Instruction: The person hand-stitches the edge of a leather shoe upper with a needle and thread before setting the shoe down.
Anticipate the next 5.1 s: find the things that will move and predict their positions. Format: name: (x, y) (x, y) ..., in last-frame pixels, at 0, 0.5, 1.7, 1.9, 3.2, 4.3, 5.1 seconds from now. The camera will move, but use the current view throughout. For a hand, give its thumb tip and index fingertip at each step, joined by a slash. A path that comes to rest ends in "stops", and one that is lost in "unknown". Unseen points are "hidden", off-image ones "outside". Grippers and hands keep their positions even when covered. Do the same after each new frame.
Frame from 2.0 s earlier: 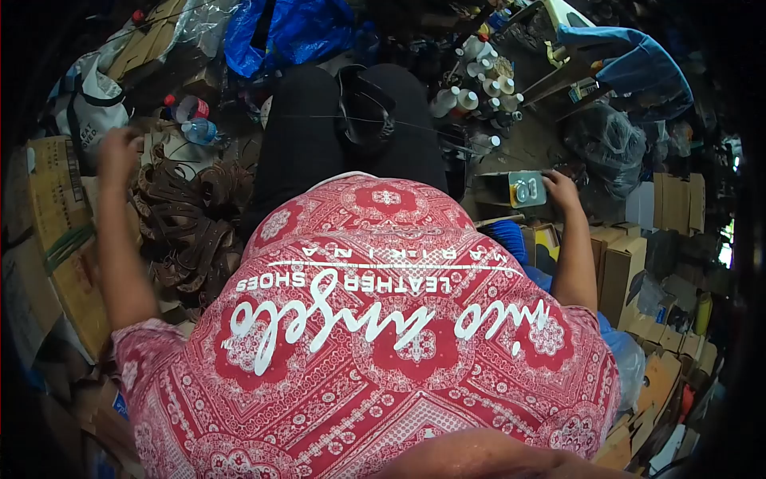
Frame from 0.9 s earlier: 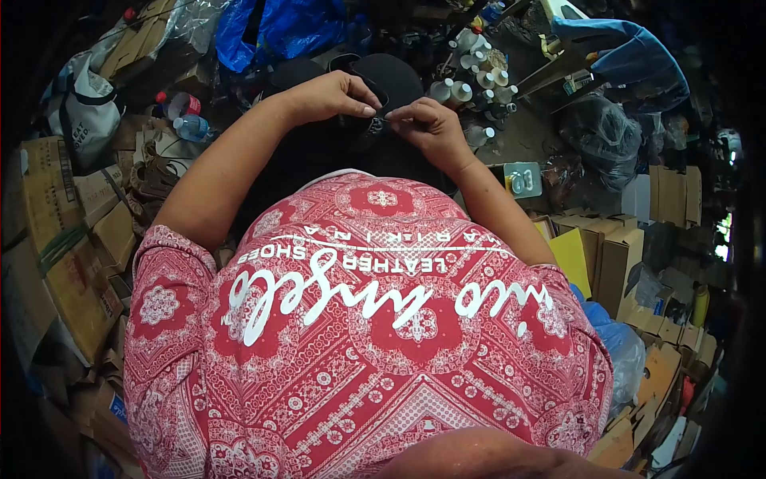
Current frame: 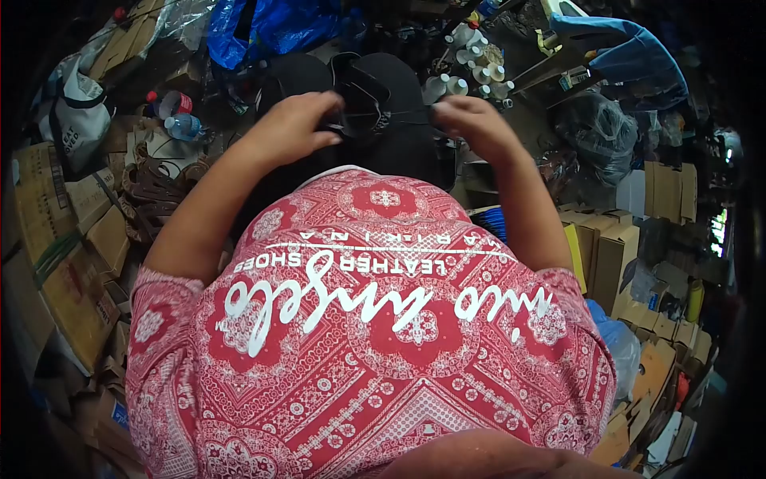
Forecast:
black leather shoe upper: (360, 101) (360, 101) (359, 92) (357, 94) (363, 82) (365, 102) (365, 101)
sewing needle with thread: (419, 115) (472, 160) hidden hidden (390, 87) (406, 124) (397, 109)
left hand: (331, 132)/(336, 106) (247, 35)/(250, 58) (329, 127)/(342, 107) (326, 127)/(334, 111) (331, 111)/(328, 106) (391, 105)/(383, 94) (374, 99)/(386, 98)
right hand: (438, 116)/(434, 121) (476, 156)/(486, 161) (373, 109)/(374, 83) (371, 126)/(376, 101) (393, 107)/(402, 103) (417, 139)/(435, 145) (425, 120)/(412, 111)

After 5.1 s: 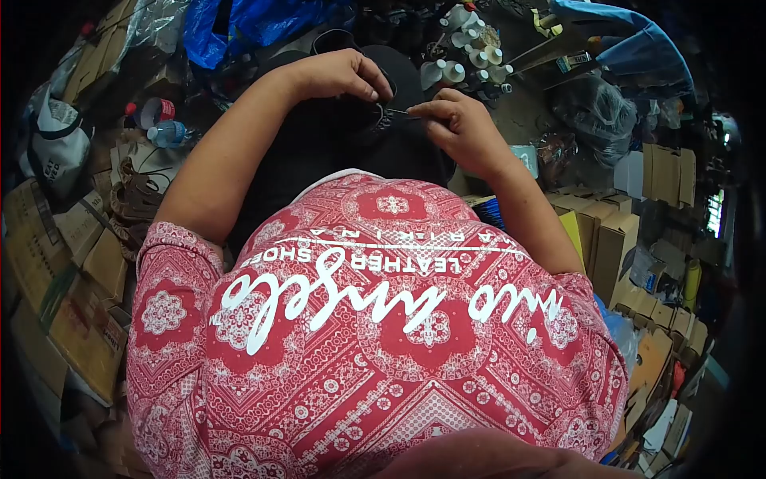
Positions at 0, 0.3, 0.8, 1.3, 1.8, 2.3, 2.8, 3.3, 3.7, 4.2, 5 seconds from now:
black leather shoe upper: (361, 102) (361, 102) (362, 100) (363, 100) (360, 88) (360, 88) (360, 88) (360, 88) (369, 88) (363, 82) (366, 83)
left hand: (372, 101)/(385, 98) (371, 100)/(387, 98) (375, 103)/(389, 100) (367, 108)/(386, 101) (314, 98)/(338, 88) (335, 119)/(341, 112) (349, 115)/(361, 109) (349, 116)/(362, 111) (365, 106)/(375, 102) (356, 117)/(360, 101) (362, 116)/(365, 110)
right hand: (429, 125)/(414, 114) (424, 128)/(412, 116) (422, 120)/(402, 109) (414, 110)/(400, 107) (412, 124)/(399, 113) (413, 134)/(396, 118) (414, 116)/(394, 111) (413, 116)/(395, 111) (410, 116)/(392, 110) (400, 119)/(389, 106) (419, 124)/(420, 115)

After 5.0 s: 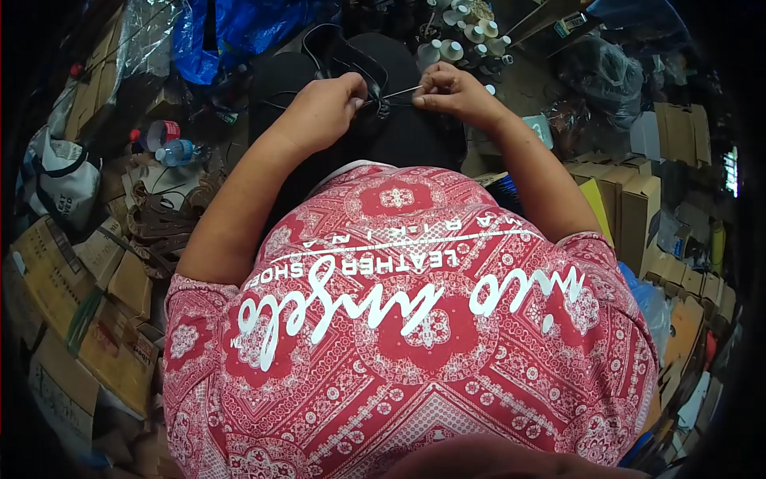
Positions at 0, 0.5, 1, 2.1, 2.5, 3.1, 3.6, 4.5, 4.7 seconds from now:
black leather shoe upper: (357, 72) (355, 70) (352, 71) (344, 78) (344, 78) (354, 90) (357, 95) (336, 82) (336, 82)
sewing needle with thread: (402, 92) (414, 90) (388, 100) (489, 104) (455, 104) (385, 99) (381, 103) (240, 114) (259, 111)
left hand: (357, 105)/(359, 98) (359, 100)/(361, 99) (352, 107)/(358, 103) (101, 149)/(106, 144) (277, 90)/(278, 70) (371, 97)/(371, 86) (362, 107)/(378, 97) (247, 120)/(237, 134) (223, 48)/(245, 67)
right hand: (417, 105)/(417, 96) (427, 67)/(428, 59) (404, 101)/(404, 99) (498, 109)/(500, 99) (464, 110)/(448, 94) (402, 103)/(391, 98) (405, 112)/(390, 107) (567, 57)/(547, 40) (472, 106)/(471, 106)

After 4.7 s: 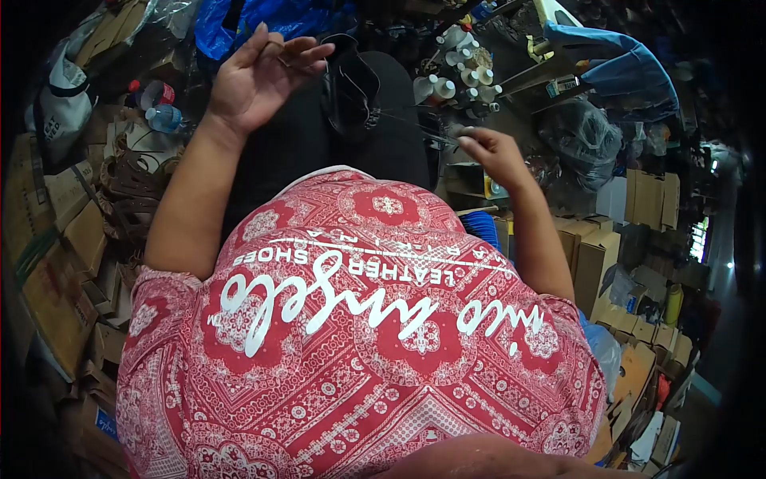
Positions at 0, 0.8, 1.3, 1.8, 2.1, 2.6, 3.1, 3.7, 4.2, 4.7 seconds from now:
black leather shoe upper: (351, 86) (361, 101) (362, 104) (363, 102) (359, 102) (359, 102) (361, 105) (360, 105) (361, 85) (361, 85)
sewing needle with thread: (270, 93) (351, 112) (399, 128) (398, 108) (390, 113) (386, 114) stops
left hand: (268, 19)/(282, 42) (378, 99)/(375, 87) (384, 106)/(379, 93) (379, 100)/(382, 96) (370, 99)/(379, 98) (372, 101)/(383, 100) (367, 110)/(383, 100) (369, 107)/(385, 99) (324, 102)/(345, 90) (351, 111)/(362, 107)
right hand: (461, 140)/(459, 140) (401, 110)/(407, 109) (408, 142)/(423, 145) (424, 127)/(416, 113) (418, 125)/(405, 114) (413, 127)/(399, 115) (407, 115)/(393, 109) (395, 120)/(384, 110) (404, 132)/(389, 116) (420, 124)/(393, 111)

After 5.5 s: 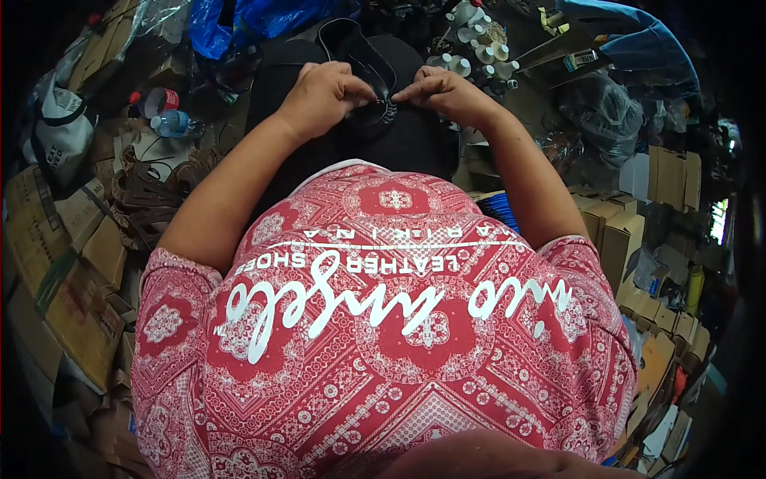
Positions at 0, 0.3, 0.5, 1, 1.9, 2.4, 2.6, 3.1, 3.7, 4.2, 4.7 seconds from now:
sewing needle with thread: (388, 101) (385, 99) (388, 99) (389, 103) (419, 100) (408, 98) (386, 95) (487, 55) (508, 129) (403, 99) (389, 103)
left hand: (359, 102)/(370, 98) (353, 111)/(366, 100) (353, 113)/(358, 100) (374, 105)/(376, 98) (369, 101)/(369, 100) (366, 104)/(369, 100) (353, 109)/(360, 106) (256, 32)/(273, 42) (190, 131)/(185, 119) (374, 94)/(380, 80) (372, 102)/(384, 95)
right hand: (417, 104)/(395, 98) (413, 110)/(393, 100) (406, 109)/(393, 94) (399, 108)/(396, 100) (440, 132)/(442, 129) (427, 92)/(422, 82) (411, 105)/(405, 103) (513, 52)/(496, 53) (523, 143)/(514, 131) (417, 97)/(407, 92) (410, 114)/(398, 106)

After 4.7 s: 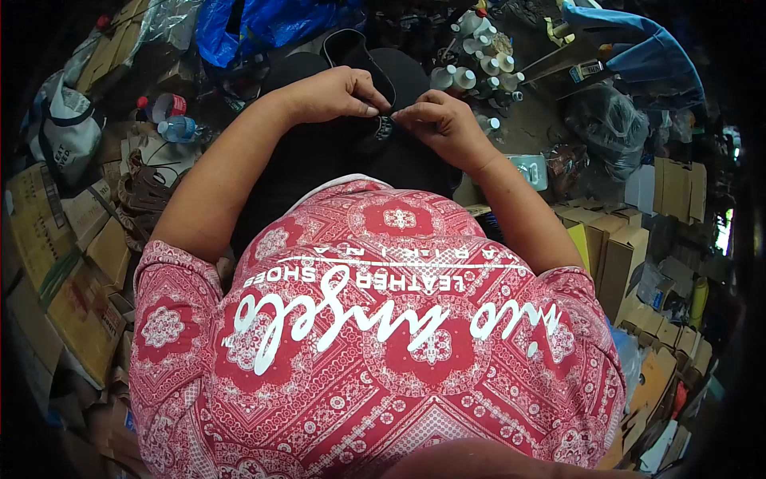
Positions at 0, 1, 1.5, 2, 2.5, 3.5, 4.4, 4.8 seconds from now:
black leather shoe upper: (363, 96) (358, 93) (358, 93) (358, 93) (353, 88) (330, 84) (366, 84) (371, 104)
sewing needle with thread: (390, 117) (258, 95) hidden hidden hidden (340, 121) (384, 90) (401, 123)
left hand: (373, 117)/(385, 109) (257, 102)/(245, 108) (257, 41)/(252, 80) (215, 72)/(221, 75) (329, 124)/(335, 104) (303, 113)/(299, 97) (338, 123)/(343, 100) (394, 113)/(389, 99)
right hand: (411, 129)/(399, 120) (544, 92)/(522, 89) (474, 138)/(489, 150) (519, 103)/(520, 83) (379, 102)/(381, 80) (356, 133)/(366, 124) (384, 121)/(397, 112) (405, 135)/(420, 135)

